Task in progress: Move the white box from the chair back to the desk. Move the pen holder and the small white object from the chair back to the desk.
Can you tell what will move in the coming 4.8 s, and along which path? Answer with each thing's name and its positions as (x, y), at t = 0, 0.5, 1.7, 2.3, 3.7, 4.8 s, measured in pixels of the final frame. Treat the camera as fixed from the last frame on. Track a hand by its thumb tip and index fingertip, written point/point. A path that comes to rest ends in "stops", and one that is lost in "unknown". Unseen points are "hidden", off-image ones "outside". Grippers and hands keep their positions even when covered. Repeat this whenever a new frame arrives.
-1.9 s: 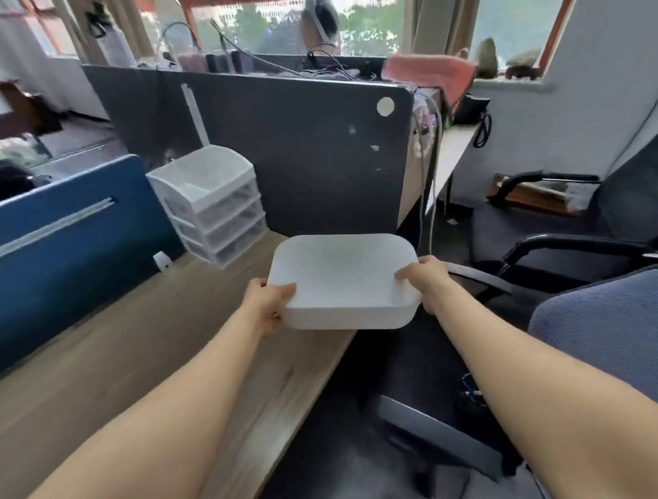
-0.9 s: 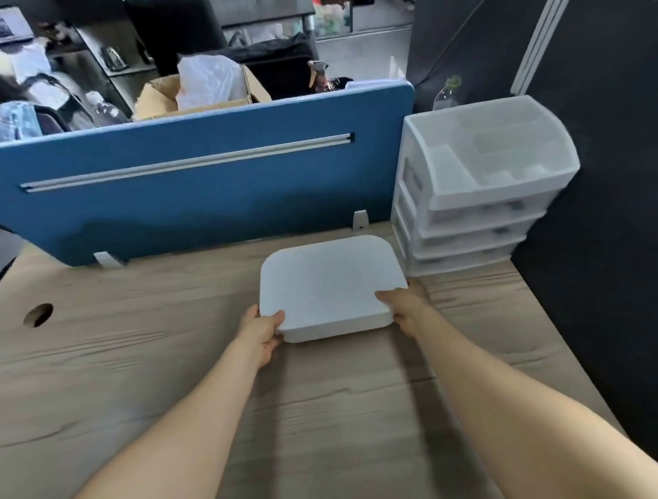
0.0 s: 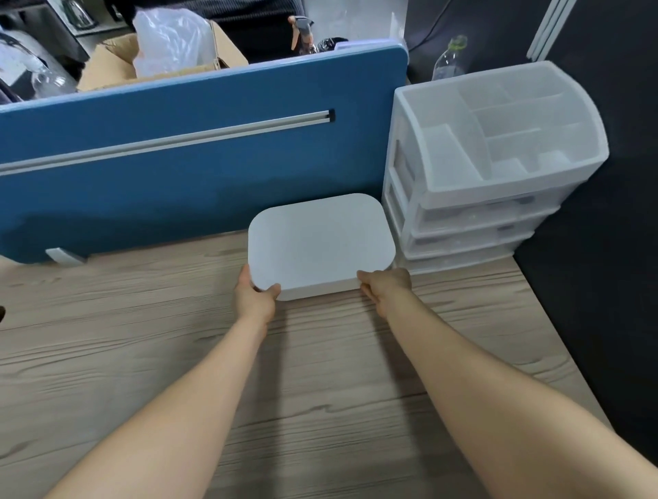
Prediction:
black mesh pen holder: outside outside outside outside outside (116, 307)
small white pencil sharpener: hidden hidden outside outside outside (193, 292)
left hand: (276, 287)/(264, 263) (287, 286)/(272, 257) outside outside outside (96, 319)/(97, 314)
right hand: (352, 275)/(366, 273) (394, 304)/(419, 292) outside outside outside (177, 317)/(205, 288)

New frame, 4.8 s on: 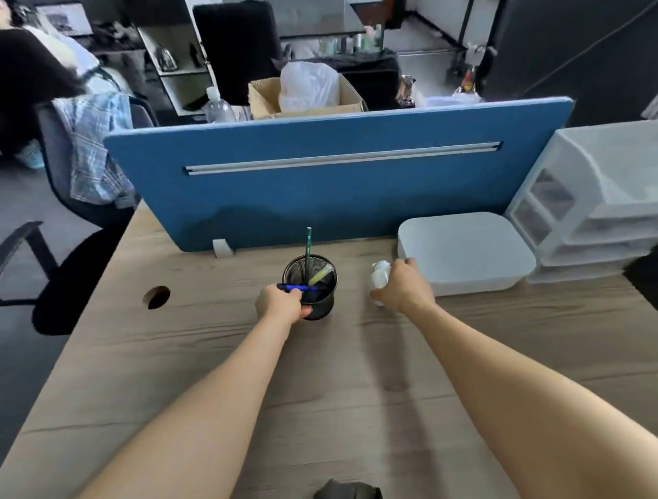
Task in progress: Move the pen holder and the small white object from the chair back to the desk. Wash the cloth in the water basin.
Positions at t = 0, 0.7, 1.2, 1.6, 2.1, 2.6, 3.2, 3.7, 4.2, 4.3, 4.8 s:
black mesh pen holder: (309, 286) (343, 255) (347, 252) (349, 250) (348, 252) (348, 252) (348, 252) (348, 252) hidden hidden hidden
small white pencil sharpener: (381, 277) (372, 253) (375, 254) (376, 249) (383, 249) (382, 267) (382, 267) (382, 267) hidden hidden hidden
gray cloth with striped edge: (347, 491) (347, 491) (347, 491) (347, 491) (347, 491) (347, 491) outside outside outside outside outside
left hand: (294, 294)/(293, 291) (335, 262)/(333, 262) (341, 255)/(333, 255) (348, 251)/(338, 254) (341, 274)/(325, 270) (297, 428)/(281, 407) outside outside outside outside outside
right hand: (376, 295)/(392, 274) (372, 258)/(383, 242) (385, 257)/(380, 243) (383, 256)/(381, 239) (384, 265)/(383, 251) (342, 428)/(356, 397) outside/(338, 491) outside outside outside outside

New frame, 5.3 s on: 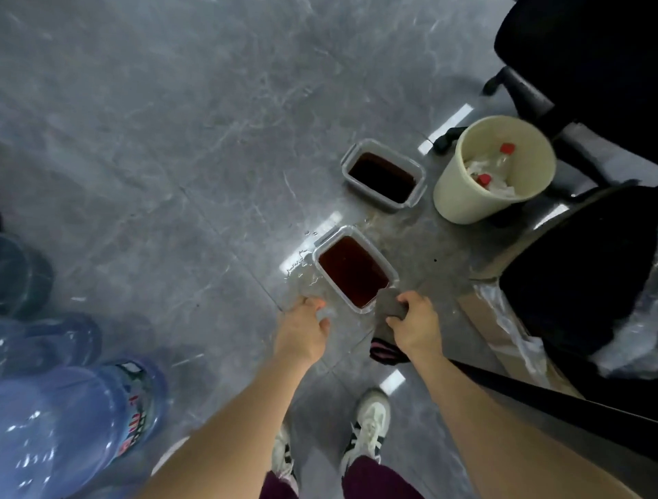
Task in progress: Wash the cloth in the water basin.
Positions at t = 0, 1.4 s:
gray cloth with striped edge: (388, 326) (361, 308)
left hand: (325, 316)/(324, 300) (326, 297)/(337, 282)
right hand: (390, 317)/(396, 300) (372, 319)/(374, 288)

